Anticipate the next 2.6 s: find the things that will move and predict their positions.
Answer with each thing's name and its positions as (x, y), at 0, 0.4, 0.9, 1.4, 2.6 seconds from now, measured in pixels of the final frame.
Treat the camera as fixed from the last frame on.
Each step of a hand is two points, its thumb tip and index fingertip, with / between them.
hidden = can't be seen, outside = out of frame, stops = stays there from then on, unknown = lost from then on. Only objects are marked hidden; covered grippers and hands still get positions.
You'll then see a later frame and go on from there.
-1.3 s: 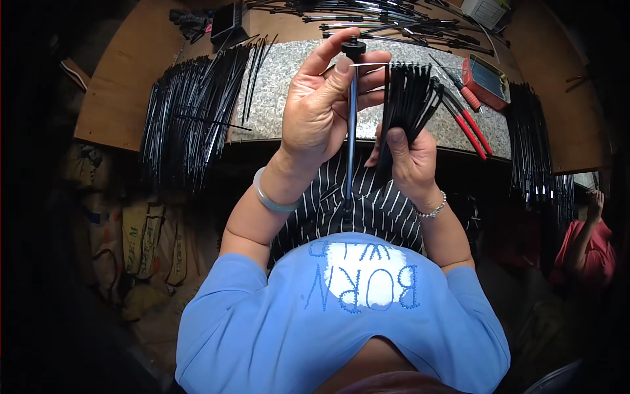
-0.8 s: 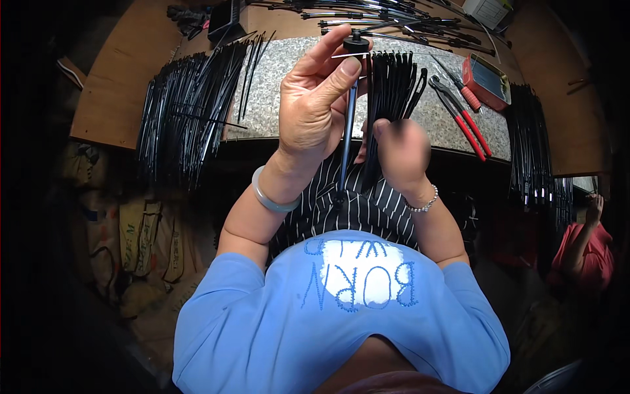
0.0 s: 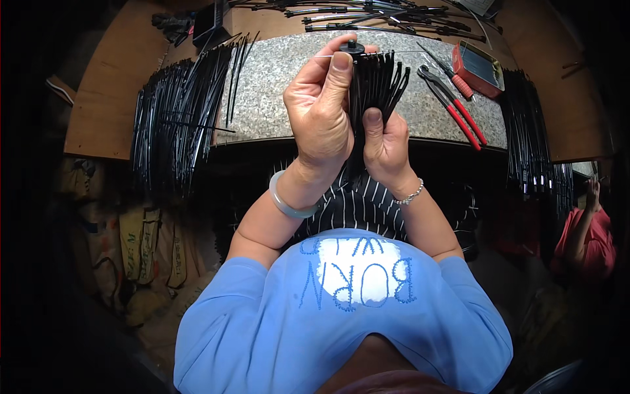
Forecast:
bundle of black umbrella ribs: (371, 97) (369, 97) (370, 97) (366, 98) (364, 107)
thin silver wire: (352, 54) (375, 55) (383, 60) hidden (381, 63)
left hand: (343, 59)/(349, 37) (341, 54)/(363, 41) (352, 63)/(350, 41) (351, 60)/(359, 45) (349, 73)/(368, 48)
right hand: (360, 112)/(353, 104) (355, 109)/(348, 99) (359, 108)/(362, 96) (359, 105)/(353, 97) (370, 108)/(370, 101)

